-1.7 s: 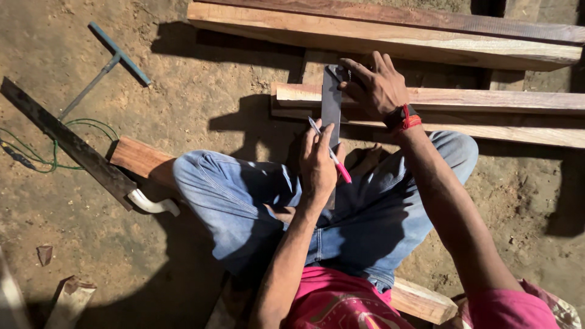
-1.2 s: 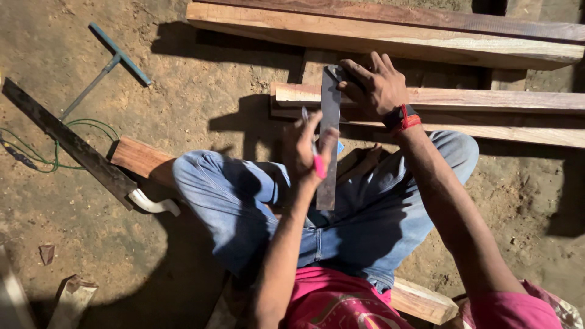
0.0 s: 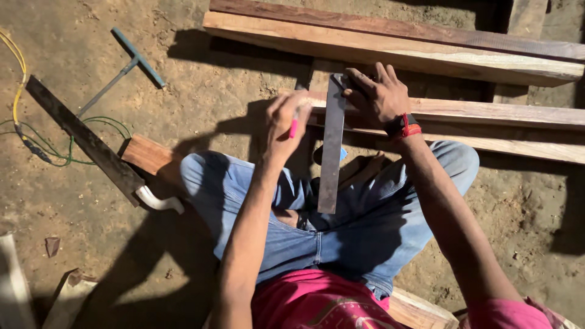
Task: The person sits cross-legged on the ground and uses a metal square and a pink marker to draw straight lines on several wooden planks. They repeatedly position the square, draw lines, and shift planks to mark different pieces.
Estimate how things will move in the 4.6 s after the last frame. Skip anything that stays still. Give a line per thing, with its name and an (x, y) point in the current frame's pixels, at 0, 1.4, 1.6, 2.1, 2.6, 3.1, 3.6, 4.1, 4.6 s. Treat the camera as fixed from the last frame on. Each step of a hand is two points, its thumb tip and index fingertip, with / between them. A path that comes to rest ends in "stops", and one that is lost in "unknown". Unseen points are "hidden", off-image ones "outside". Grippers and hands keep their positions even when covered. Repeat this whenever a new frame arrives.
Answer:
metal try square: (333, 130) (330, 130) (331, 130) (329, 130) (329, 130) (312, 128) stops
pink marker pen: (295, 121) (290, 109) (291, 109) (307, 110) (279, 140) (274, 168) (278, 168) (268, 167) (265, 169)
left hand: (307, 105)/(305, 93) (304, 101)/(299, 90) (305, 103)/(301, 91) (318, 97)/(316, 93) (291, 129)/(291, 122) (279, 152)/(276, 145) (288, 152)/(281, 149) (278, 146)/(272, 140) (276, 147)/(272, 141)
right hand: (347, 94)/(350, 66) (348, 94)/(347, 62) (350, 93)/(348, 63) (346, 92)/(346, 67) (347, 93)/(346, 66) (327, 90)/(327, 60) (324, 92)/(323, 60) (326, 91)/(325, 60) (325, 91)/(329, 62)

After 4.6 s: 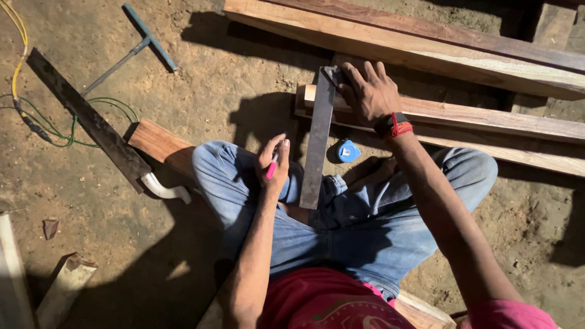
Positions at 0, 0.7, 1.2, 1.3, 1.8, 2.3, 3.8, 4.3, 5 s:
metal try square: (320, 124) (319, 126) (319, 125) (319, 124) (330, 125) (305, 89) (377, 115) (399, 64) (346, 77)
pink marker pen: (273, 163) (302, 120) (300, 118) (298, 131) (307, 168) (300, 146) (321, 155) (291, 116) (291, 118)
long pale wooden plank: (463, 119) (463, 119) (463, 119) (463, 119) (463, 119) (465, 113) (462, 134) stops
left hand: (286, 141)/(283, 134) (315, 102)/(315, 96) (313, 101)/(314, 98) (310, 115)/(310, 112) (326, 153)/(319, 144) (315, 136)/(297, 125) (335, 143)/(335, 138) (302, 97)/(300, 89) (312, 104)/(299, 100)
right hand: (340, 87)/(346, 57) (339, 89)/(345, 64) (338, 88)/(344, 62) (337, 88)/(345, 61) (347, 89)/(355, 58) (434, 122)/(441, 92) (431, 116)/(409, 124) (375, 137)/(393, 110) (350, 146)/(353, 124)

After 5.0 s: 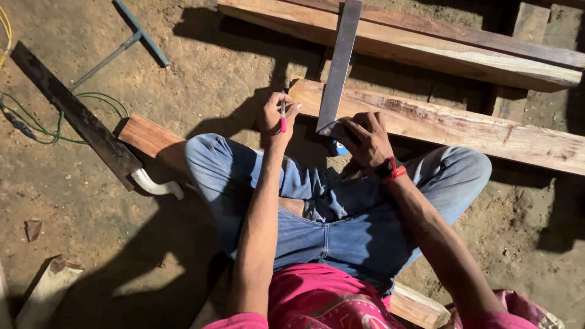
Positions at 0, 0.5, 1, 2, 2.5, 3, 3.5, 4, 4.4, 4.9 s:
metal try square: (337, 73) (337, 74) (337, 74) (334, 75) (335, 74) (320, 68) stops
pink marker pen: (283, 113) (282, 115) (299, 106) (315, 90) (286, 143) (272, 158) (275, 161) (286, 128) (302, 98) (302, 88)
left hand: (304, 99)/(292, 95) (301, 101)/(290, 98) (312, 88)/(310, 80) (328, 78)/(328, 79) (298, 137)/(297, 131) (281, 148)/(277, 142) (284, 149)/(280, 143) (295, 118)/(292, 106) (312, 87)/(313, 83) (313, 79)/(311, 81)
right hand: (342, 141)/(345, 119) (341, 143)/(343, 122) (340, 143)/(341, 125) (339, 143)/(340, 128) (338, 140)/(341, 125) (326, 138)/(325, 114) (331, 138)/(330, 116) (331, 140)/(328, 117) stops

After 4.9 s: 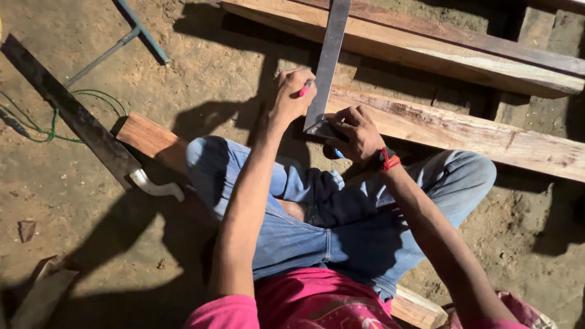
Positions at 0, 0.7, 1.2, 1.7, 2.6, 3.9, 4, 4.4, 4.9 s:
metal try square: (327, 69) (362, 73) (324, 70) (323, 70) (321, 71) (318, 71) (317, 70) (357, 104) (342, 74)
pink marker pen: (304, 89) (270, 163) (268, 159) (271, 160) (271, 140) (292, 125) (288, 141) (323, 183) (271, 170)
left hand: (316, 80)/(314, 81) (274, 151)/(273, 142) (275, 146)/(273, 137) (278, 147)/(275, 139) (283, 128)/(281, 117) (298, 119)/(298, 110) (294, 140)/(294, 133) (345, 182)/(340, 159) (292, 159)/(287, 143)
right hand: (331, 143)/(327, 120) (351, 138)/(356, 120) (326, 138)/(327, 117) (327, 139)/(328, 116) (327, 142)/(327, 119) (322, 141)/(320, 120) (322, 140)/(320, 119) (355, 171)/(359, 147) (332, 148)/(342, 122)

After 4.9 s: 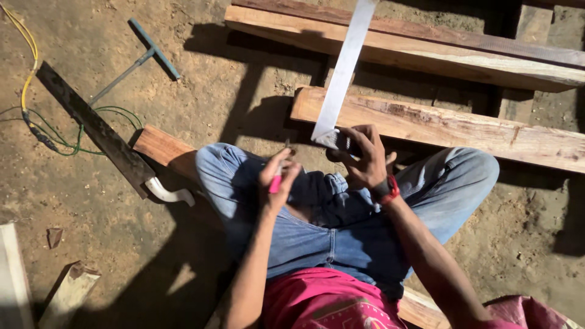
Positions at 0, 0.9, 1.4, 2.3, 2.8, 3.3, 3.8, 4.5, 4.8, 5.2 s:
metal try square: (341, 80) (328, 71) (326, 70) (326, 70) (326, 70) (330, 68) (323, 69) (322, 75) stops
pink marker pen: (278, 175) (267, 175) (291, 184) (303, 194) (303, 187) (261, 171) (267, 174) (271, 176) stops
left hand: (297, 164)/(292, 149) (256, 168)/(272, 165) (317, 177)/(323, 171) (328, 185)/(332, 178) (329, 181)/(332, 175) (276, 156)/(275, 151) (279, 158)/(278, 154) (283, 160)/(281, 155) stops
right hand: (335, 152)/(345, 126) (327, 135)/(333, 110) (411, 132)/(361, 96) (408, 134)/(360, 99) (405, 132)/(358, 98) (312, 138)/(322, 110) (328, 135)/(330, 116) (330, 143)/(332, 121) stops

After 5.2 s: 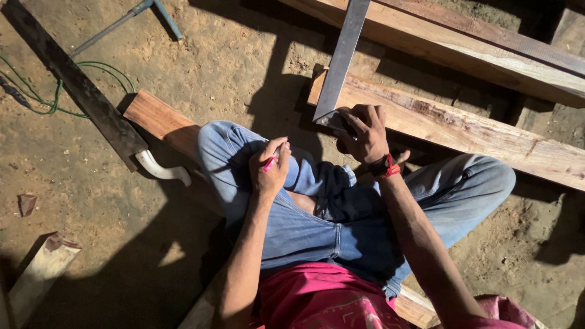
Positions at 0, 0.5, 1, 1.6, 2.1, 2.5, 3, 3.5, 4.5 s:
metal try square: (341, 60) (340, 61) (339, 60) (337, 60) (336, 61) (337, 58) (335, 61) (391, 73) (237, 85)
pink marker pen: (271, 162) (295, 105) (301, 96) (305, 85) (303, 103) (307, 66) (293, 122) (277, 155) (241, 156)
long pale wooden plank: (471, 134) (471, 134) (471, 134) (471, 134) (471, 134) (471, 134) (471, 134) (471, 134) (430, 122)
left hand: (287, 145)/(284, 140) (321, 97)/(304, 83) (330, 84)/(309, 70) (318, 76)/(317, 71) (314, 95)/(314, 91) (318, 77)/(307, 88) (305, 118)/(306, 114) (296, 139)/(296, 133) (273, 144)/(255, 122)
right hand: (339, 133)/(342, 111) (339, 132)/(343, 110) (332, 136)/(329, 86) (332, 135)/(324, 87) (329, 135)/(325, 88) (329, 132)/(325, 87) (331, 135)/(324, 89) (369, 145)/(381, 118) (397, 112)/(401, 83)

